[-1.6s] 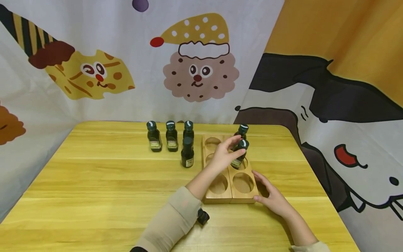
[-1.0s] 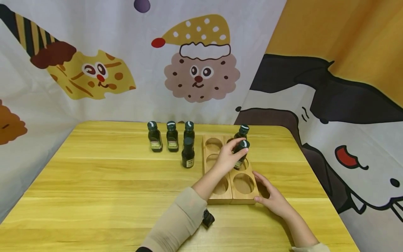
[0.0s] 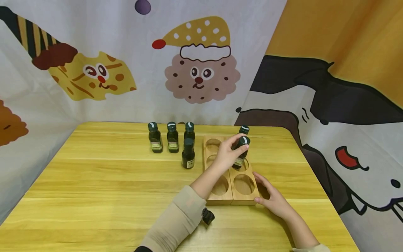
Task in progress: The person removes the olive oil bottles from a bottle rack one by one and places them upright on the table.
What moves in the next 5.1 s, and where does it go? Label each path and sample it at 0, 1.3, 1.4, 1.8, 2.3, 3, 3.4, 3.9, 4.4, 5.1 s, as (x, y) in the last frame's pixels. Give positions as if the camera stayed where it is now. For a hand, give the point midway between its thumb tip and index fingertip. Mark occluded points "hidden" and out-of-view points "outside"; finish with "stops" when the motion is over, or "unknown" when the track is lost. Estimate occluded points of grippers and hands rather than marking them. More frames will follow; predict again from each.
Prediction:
dark green olive oil bottle: (241, 153) (219, 154) (216, 154) (203, 155) (182, 153) (171, 145) (169, 147) (171, 151) stops
left hand: (250, 141) (228, 140) (224, 140) (208, 142) (186, 139) (171, 131) (170, 133) (172, 138) stops

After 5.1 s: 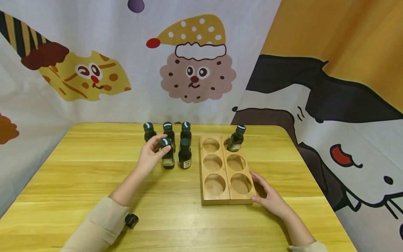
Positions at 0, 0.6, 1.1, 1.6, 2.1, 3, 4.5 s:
left hand: (169, 141) (171, 131) (200, 140) (225, 139) (235, 129) (242, 128) (244, 128)

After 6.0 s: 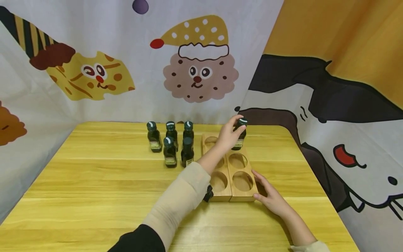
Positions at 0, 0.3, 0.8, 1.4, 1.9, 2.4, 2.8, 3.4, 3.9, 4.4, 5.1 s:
dark green olive oil bottle: (239, 136) (239, 132) (238, 126) (229, 127) (206, 125) (177, 124) (154, 124) (147, 131) (149, 142) (150, 147) (151, 151)
left hand: (246, 121) (246, 117) (245, 110) (235, 109) (211, 107) (176, 106) (151, 105) (143, 114) (146, 127) (148, 134) (150, 139)

